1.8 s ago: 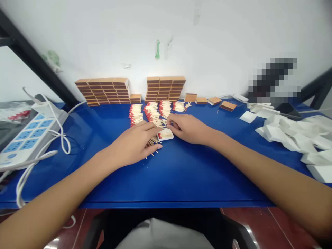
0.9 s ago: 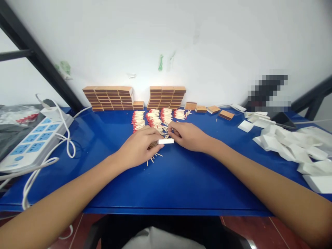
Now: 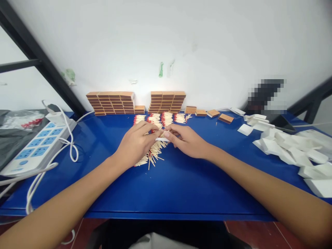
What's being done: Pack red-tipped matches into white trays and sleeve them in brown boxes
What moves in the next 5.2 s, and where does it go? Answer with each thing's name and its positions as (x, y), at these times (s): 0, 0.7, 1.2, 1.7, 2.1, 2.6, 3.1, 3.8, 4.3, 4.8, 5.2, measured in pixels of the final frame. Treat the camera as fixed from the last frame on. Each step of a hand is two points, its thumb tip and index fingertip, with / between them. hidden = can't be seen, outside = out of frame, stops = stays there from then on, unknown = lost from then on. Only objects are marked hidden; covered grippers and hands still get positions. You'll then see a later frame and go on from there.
white match tray: (162, 138) (161, 130) (162, 131) (162, 130) (163, 132) (164, 134) (155, 126) (157, 129) (165, 138) stops
left hand: (158, 136)/(165, 134) (161, 138)/(161, 125) (162, 138)/(160, 125) (162, 137)/(160, 125) (164, 140)/(162, 127) (166, 144)/(163, 130) (155, 132)/(151, 122) (157, 135)/(153, 125) (165, 145)/(163, 133) stops
right hand: (163, 134)/(166, 140) (166, 136)/(164, 125) (166, 134)/(169, 129) (165, 131)/(169, 132) (167, 132)/(168, 126) (164, 134)/(165, 131) (167, 137)/(170, 138) (174, 134)/(177, 137) (174, 133)/(177, 135) (171, 137)/(173, 140) (171, 137)/(171, 139)

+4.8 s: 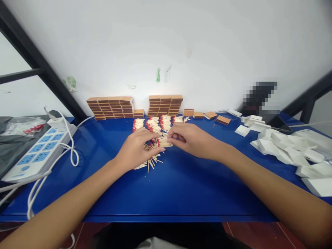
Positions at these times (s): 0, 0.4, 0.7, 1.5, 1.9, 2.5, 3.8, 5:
white match tray: (164, 142) (164, 142) (155, 131) (157, 133) (159, 138) (164, 142) (158, 134) (156, 132)
red-tipped match: hidden hidden hidden (166, 143) (169, 134) (165, 139) hidden hidden
left hand: (164, 149)/(163, 137) (164, 148)/(161, 136) (156, 136)/(152, 129) (159, 139)/(154, 131) (160, 144)/(157, 134) (164, 150)/(162, 137) (160, 140)/(155, 131) (160, 137)/(152, 131)
right hand: (169, 139)/(171, 142) (169, 139)/(170, 141) (164, 146)/(168, 146) (171, 143)/(173, 145) (173, 134)/(175, 136) (169, 140)/(172, 141) (165, 139)/(169, 141) (170, 144)/(172, 147)

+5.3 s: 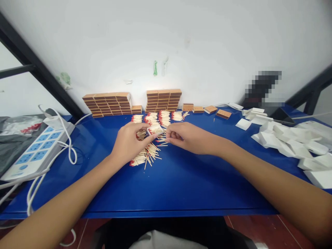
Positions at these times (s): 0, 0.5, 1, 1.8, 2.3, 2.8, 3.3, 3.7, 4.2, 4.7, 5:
white match tray: (155, 130) (162, 137) (158, 133) (160, 136) (159, 142) (158, 139) (159, 137) (160, 136) (155, 127) stops
red-tipped match: hidden hidden hidden hidden hidden hidden hidden hidden hidden (165, 138) (169, 128)
left hand: (158, 135)/(151, 128) (162, 144)/(159, 133) (160, 139)/(155, 129) (162, 142)/(158, 131) (162, 147)/(162, 139) (161, 144)/(161, 134) (162, 144)/(161, 130) (162, 143)/(161, 129) (155, 133)/(152, 124) stops
right hand: (168, 139)/(172, 142) (167, 135)/(170, 137) (169, 133)/(170, 135) (169, 138)/(170, 141) (167, 138)/(167, 140) (168, 135)/(169, 139) (163, 129)/(172, 139) (160, 129)/(169, 137) (165, 141)/(169, 139) (171, 137)/(173, 139) (174, 126)/(177, 129)

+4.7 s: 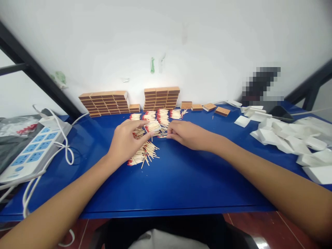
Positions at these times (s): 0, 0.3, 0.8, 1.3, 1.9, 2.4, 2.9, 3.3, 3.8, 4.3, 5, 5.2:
white match tray: (153, 127) (151, 127) (159, 133) (159, 134) (158, 129) (162, 143) (160, 137) (157, 128) (155, 127) (153, 124) stops
brown matchbox sleeve: (223, 111) (223, 111) (223, 111) (223, 111) (223, 111) (221, 110) (219, 110) (174, 119) (172, 122) (169, 116) (169, 116) (176, 113)
red-tipped match: (163, 136) (167, 126) (161, 131) hidden hidden hidden hidden hidden hidden hidden hidden hidden
left hand: (153, 132)/(149, 124) (152, 133)/(148, 124) (159, 141)/(157, 128) (161, 141)/(158, 128) (158, 136)/(155, 125) (162, 150)/(163, 134) (159, 143)/(160, 131) (157, 136)/(154, 123) (156, 134)/(152, 122) (154, 130)/(149, 121) stops
right hand: (169, 135)/(171, 137) (172, 125)/(175, 127) (165, 130)/(168, 132) (164, 131)/(165, 133) (171, 121)/(172, 123) (215, 109)/(223, 108) (219, 115)/(221, 112) (177, 128)/(173, 119) (173, 132)/(170, 122) (168, 126)/(167, 116) (169, 127)/(167, 117) (174, 123)/(171, 115)

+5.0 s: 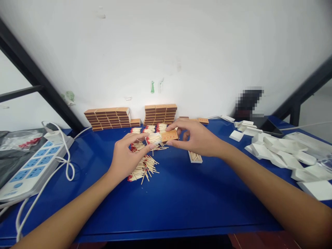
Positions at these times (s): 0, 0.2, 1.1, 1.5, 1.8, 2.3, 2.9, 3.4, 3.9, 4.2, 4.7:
white match tray: (154, 139) (154, 139) (159, 144) (155, 139) (153, 137) (153, 141) (152, 141) (152, 143) (154, 146) (156, 148) (155, 145)
brown matchbox sleeve: (169, 136) (174, 132) (171, 140) (168, 134) (169, 126) (167, 134) (165, 136) (166, 139) (165, 141) stops
left hand: (154, 145)/(150, 136) (154, 145)/(150, 136) (158, 151)/(156, 140) (155, 146)/(151, 136) (153, 144)/(149, 134) (155, 146)/(151, 137) (155, 145)/(150, 136) (157, 148)/(153, 140) (159, 151)/(156, 140) (160, 155)/(159, 144) (159, 151)/(155, 141)
right hand: (169, 143)/(167, 133) (173, 139)/(170, 131) (170, 147)/(167, 137) (166, 143)/(167, 131) (168, 133)/(172, 122) (165, 143)/(165, 131) (163, 145)/(163, 132) (163, 150)/(162, 136) (161, 150)/(160, 139) (160, 154)/(160, 145) (160, 152)/(160, 142)

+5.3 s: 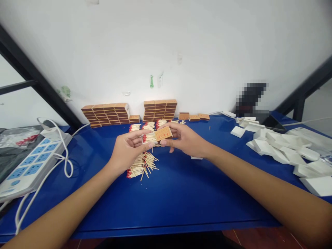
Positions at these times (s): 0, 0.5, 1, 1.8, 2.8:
left hand: (155, 145)/(151, 131) (157, 148)/(154, 132) (157, 147)/(155, 138) stops
right hand: (160, 145)/(159, 135) (158, 149)/(158, 142) (158, 150)/(157, 141) (158, 146)/(159, 140) (159, 150)/(161, 144)

